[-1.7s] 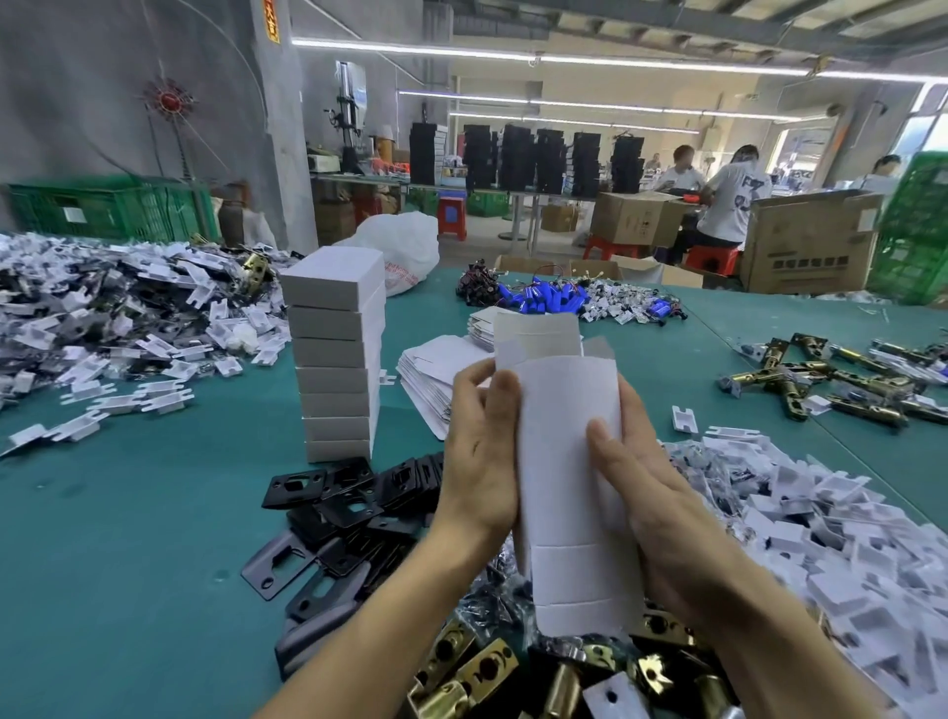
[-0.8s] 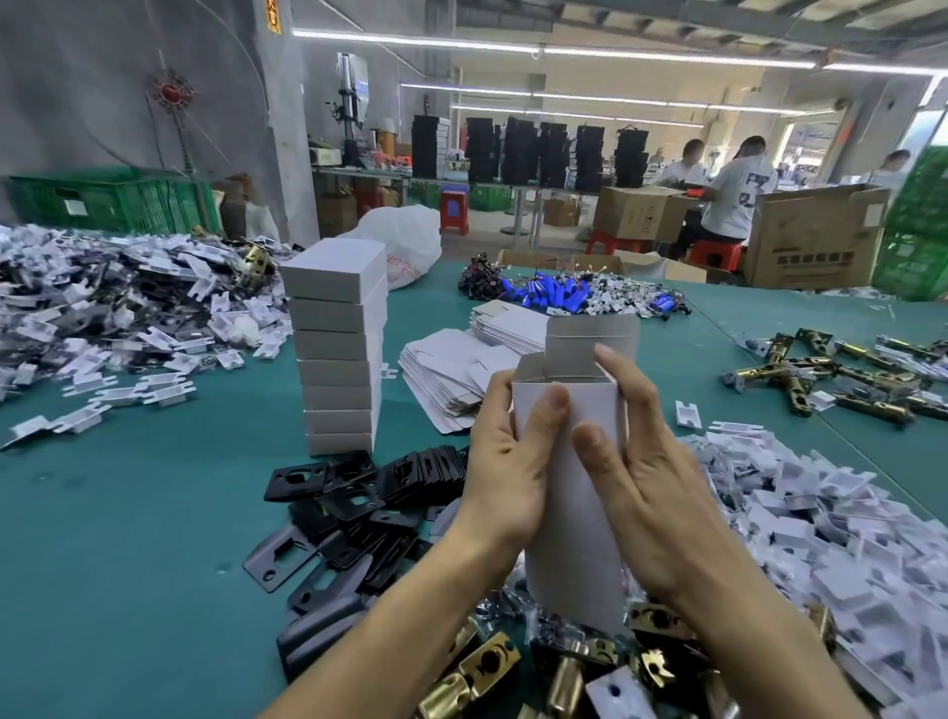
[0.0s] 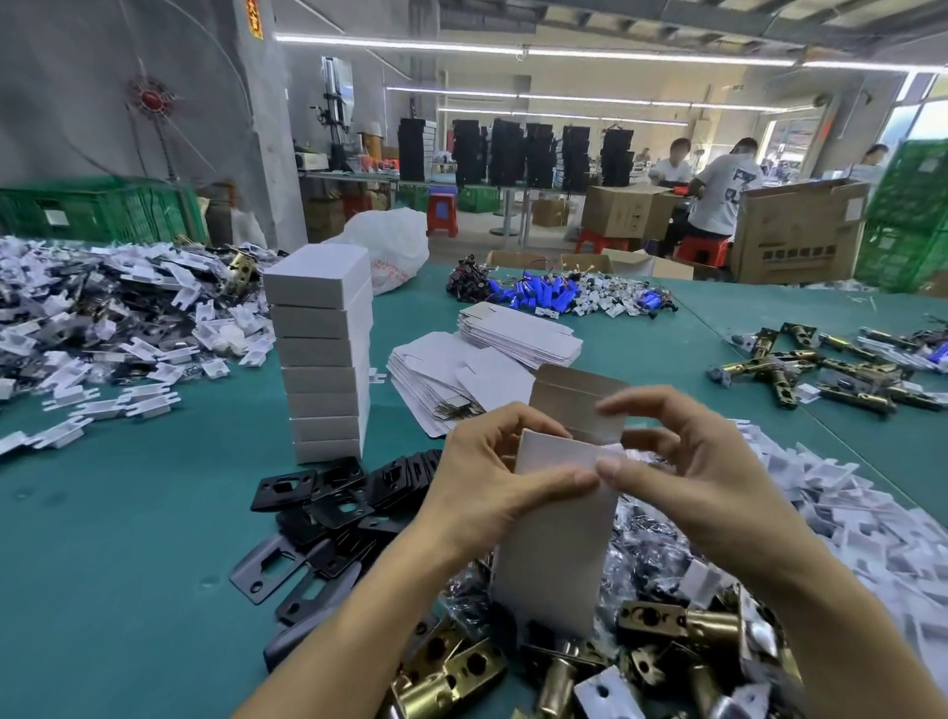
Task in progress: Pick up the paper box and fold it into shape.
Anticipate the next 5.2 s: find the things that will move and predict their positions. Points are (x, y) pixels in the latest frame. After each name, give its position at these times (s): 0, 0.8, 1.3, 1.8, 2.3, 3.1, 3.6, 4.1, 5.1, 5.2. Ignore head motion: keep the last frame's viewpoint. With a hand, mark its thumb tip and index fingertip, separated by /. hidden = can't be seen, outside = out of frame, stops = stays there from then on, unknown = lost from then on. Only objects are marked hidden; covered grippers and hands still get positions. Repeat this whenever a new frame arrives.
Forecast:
white paper box: (557, 526) (578, 527) (575, 528) (585, 511) (573, 500) (571, 486) (566, 369) (502, 412) (517, 421) (511, 421)
brass door latch: (678, 623) (678, 623) (678, 623) (678, 623) (678, 623) (678, 623) (678, 623) (678, 623) (635, 621) (635, 617)
left hand: (598, 479)/(570, 445) (618, 472)/(557, 400) (599, 453)/(564, 396) (643, 538)/(571, 371) (608, 516)/(584, 404) (613, 499)/(578, 402) (513, 353)/(534, 406) (512, 364)/(567, 387) (550, 440)/(524, 410) (543, 431)/(521, 411)
right hand: (593, 469)/(592, 421) (614, 438)/(609, 412) (611, 446)/(598, 421) (600, 445)/(593, 416) (593, 467)/(576, 417) (594, 464)/(569, 419) (604, 435)/(625, 351) (542, 446)/(523, 404) (637, 633)/(615, 575) (632, 623)/(617, 573)

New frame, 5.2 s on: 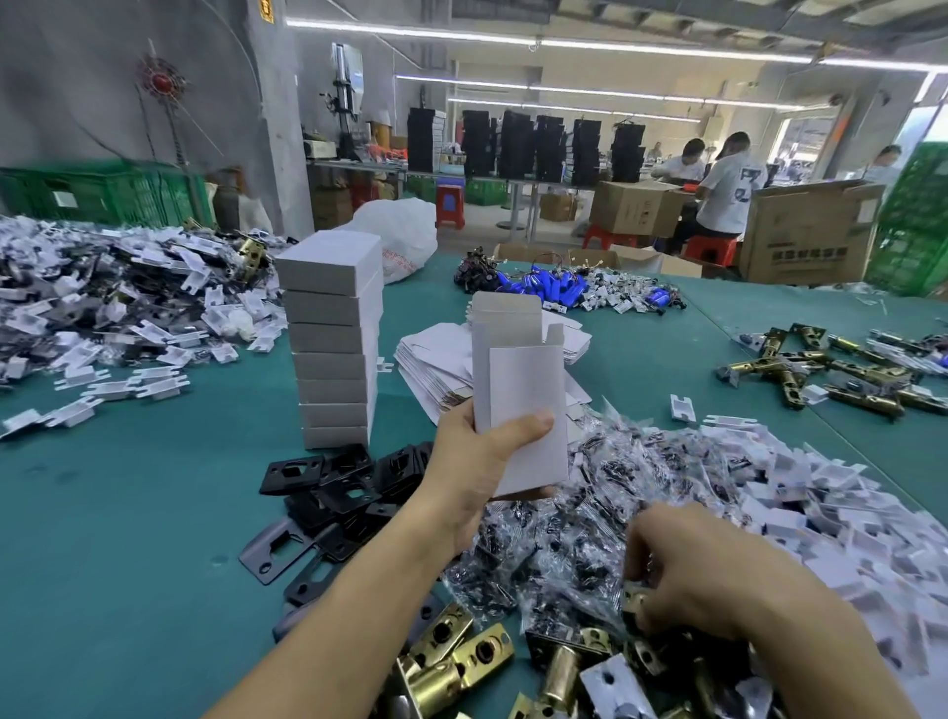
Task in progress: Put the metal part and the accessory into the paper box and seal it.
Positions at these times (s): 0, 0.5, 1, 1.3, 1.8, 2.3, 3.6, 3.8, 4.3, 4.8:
white paper box: (520, 412) (545, 449) (587, 486) (594, 493) (578, 462) (536, 403) (549, 403) (545, 417) (547, 409) (508, 380)
brass door latch: (640, 608) (695, 526) (674, 400) (652, 432) hidden hidden hidden hidden hidden hidden
small white plastic piece: hidden hidden hidden hidden hidden hidden (669, 356) (623, 356) (623, 326) (594, 321)
left hand: (552, 423)/(530, 402) (572, 476)/(552, 436) (593, 542)/(595, 496) (601, 543)/(605, 495) (598, 502)/(586, 462) (575, 438)/(555, 398) (600, 451)/(589, 430) (580, 456)/(567, 439) (580, 451)/(566, 431) (557, 419)/(541, 415)
right hand: (636, 614)/(622, 565) (649, 512)/(666, 472) (714, 386)/(744, 334) (642, 422)/(643, 390) (635, 412)/(624, 405) (780, 454)/(745, 415) (650, 376)/(667, 359) (625, 360)/(631, 353) (640, 331)/(635, 322) (620, 335)/(633, 305)

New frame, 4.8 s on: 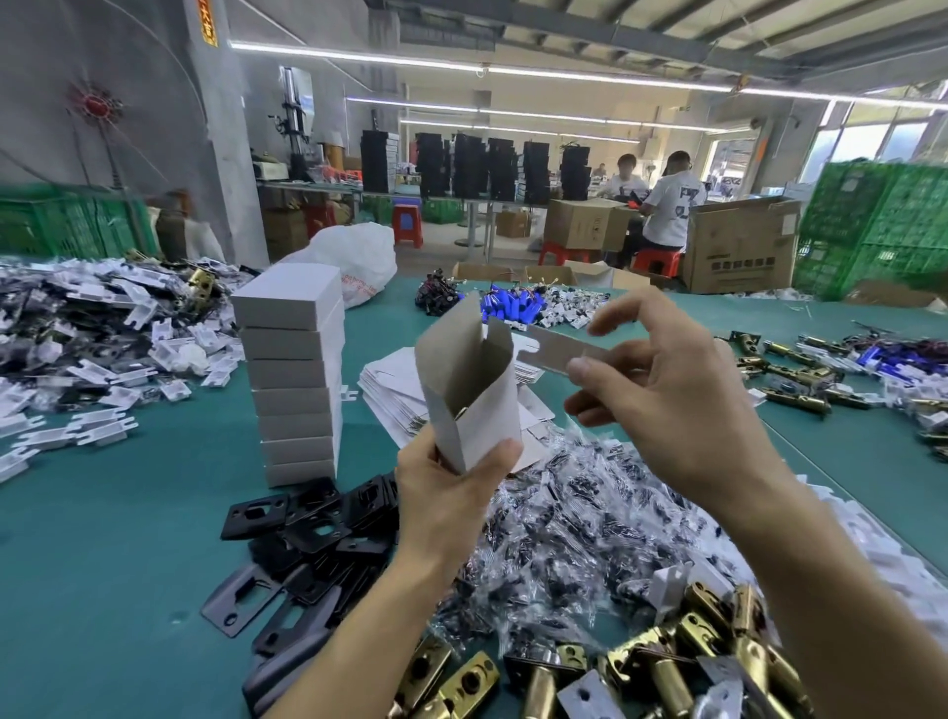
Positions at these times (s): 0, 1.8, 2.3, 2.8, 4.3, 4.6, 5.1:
white paper box: (474, 408) hidden hidden (512, 463) (535, 462) (534, 467) (524, 455)
black metal plate: hidden hidden (352, 512) (512, 376) (545, 417) (538, 423) hidden
right hand: (576, 361)/(586, 334) (365, 465)/(354, 456) (362, 501)/(344, 468) (486, 383)/(466, 342) (560, 400)/(524, 389) (532, 408)/(495, 412) (547, 384)/(527, 379)

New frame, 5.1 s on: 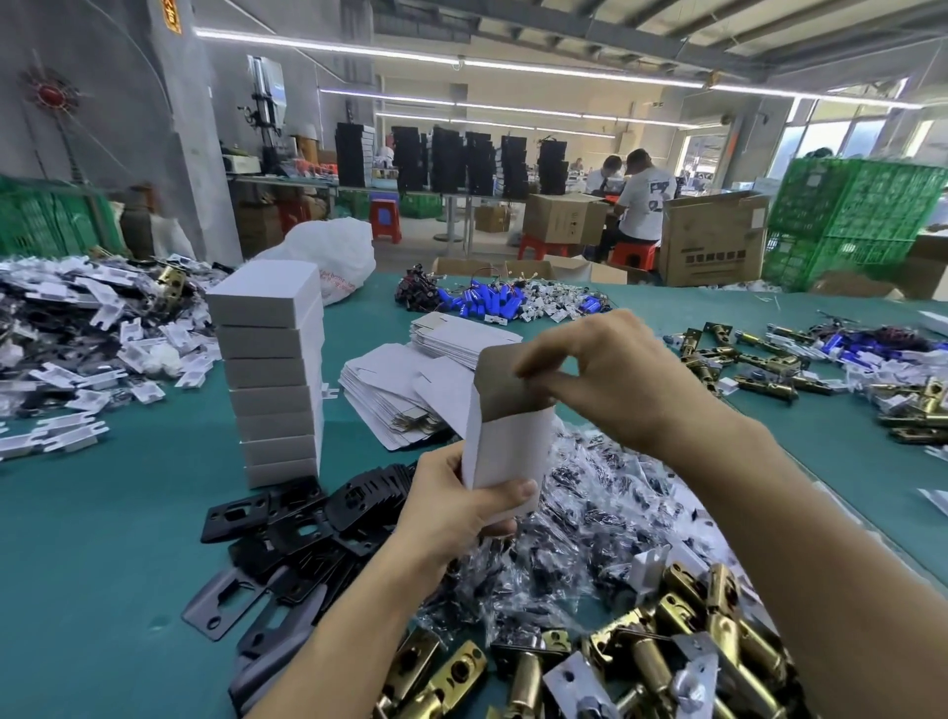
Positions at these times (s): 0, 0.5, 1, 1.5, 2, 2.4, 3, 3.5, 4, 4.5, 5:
white paper box: (507, 448) (489, 427) (506, 446) (509, 460) (504, 453) (544, 493) (547, 519) stops
small clear bag of screws: hidden (577, 472) (524, 378) hidden hidden hidden hidden hidden hidden hidden hidden
left hand: (541, 491)/(527, 465) (528, 471)/(508, 444) (532, 497)/(519, 467) (545, 499)/(532, 473) (547, 494)/(527, 459) (571, 515)/(554, 488) (549, 465)/(540, 456) (545, 477)/(525, 469) (553, 462)/(525, 437) (537, 457)/(544, 445) (548, 498)/(533, 475)
right hand: (528, 378)/(509, 373) (591, 484)/(576, 461) (537, 365)/(530, 344) (513, 413)/(478, 425) (535, 407)/(534, 358) (572, 459)/(552, 439) (568, 481)/(546, 468) (565, 466)/(556, 449) (573, 473)/(560, 448) (581, 474)/(570, 459) (572, 505)/(555, 471)

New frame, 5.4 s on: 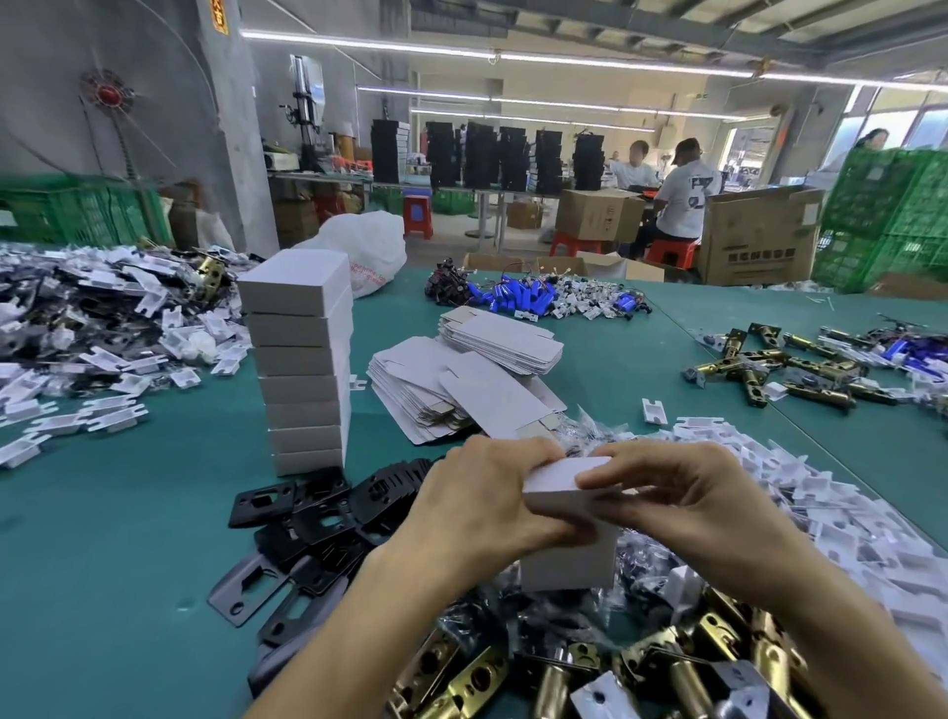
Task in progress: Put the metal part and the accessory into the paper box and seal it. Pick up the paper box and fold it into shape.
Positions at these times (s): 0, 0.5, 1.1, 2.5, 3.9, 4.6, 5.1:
white paper box: (567, 526) (553, 432) (517, 395) (382, 413) (384, 429) (384, 429) (378, 421)
pile of flat white box blanks: (418, 388) (418, 388) (418, 388) (418, 388) (436, 373) (454, 368) (450, 378)
left hand: (598, 529)/(570, 471) (525, 395)/(516, 406) (493, 395)/(539, 431) (405, 388)/(441, 406) (483, 396)/(429, 394) (488, 403)/(466, 394) (424, 449)/(414, 403)
right hand: (597, 508)/(578, 483) (626, 437)/(598, 432) (610, 412)/(620, 370) (609, 432)/(590, 424) (602, 453)/(584, 442) (608, 444)/(590, 438) (597, 451)/(581, 441)

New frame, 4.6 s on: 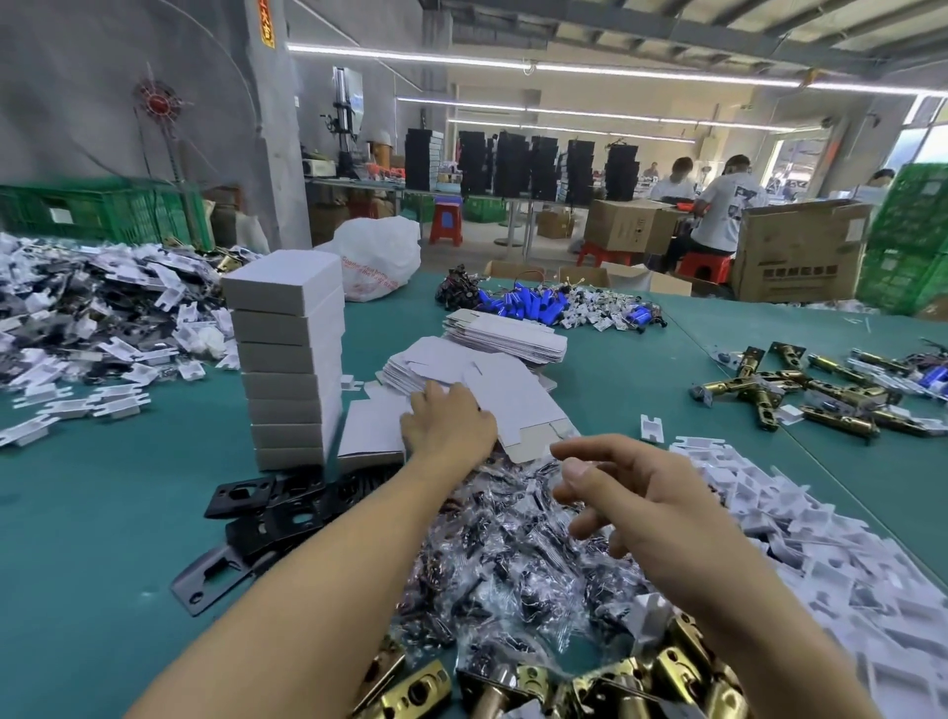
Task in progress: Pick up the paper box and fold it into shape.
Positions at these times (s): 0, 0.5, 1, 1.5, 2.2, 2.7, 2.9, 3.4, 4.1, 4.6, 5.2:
white paper box: (372, 433) (362, 422) stops
white paper box: (514, 403) (514, 403) (514, 403) (514, 403) (577, 359) (509, 463) (483, 476) (447, 457) (442, 476) (458, 472) (456, 499)
left hand: (474, 411)/(455, 400) (408, 453)/(403, 406) (403, 444)/(389, 400) (414, 421)/(427, 404) (558, 401)/(543, 370) (559, 443)/(587, 468) (546, 403)/(577, 462) (524, 394)/(500, 425) (528, 421)/(431, 377) (575, 512)/(524, 371) (569, 515)/(515, 437)
right hand: (567, 459)/(550, 452) (554, 466)/(539, 454) (553, 468)/(536, 458) (546, 473)/(530, 462) (583, 460)/(597, 411) (517, 500)/(537, 413) (490, 535)/(516, 404) (504, 487)/(486, 466) (577, 502)/(497, 454) (547, 465)/(542, 387) (498, 487)/(506, 418)

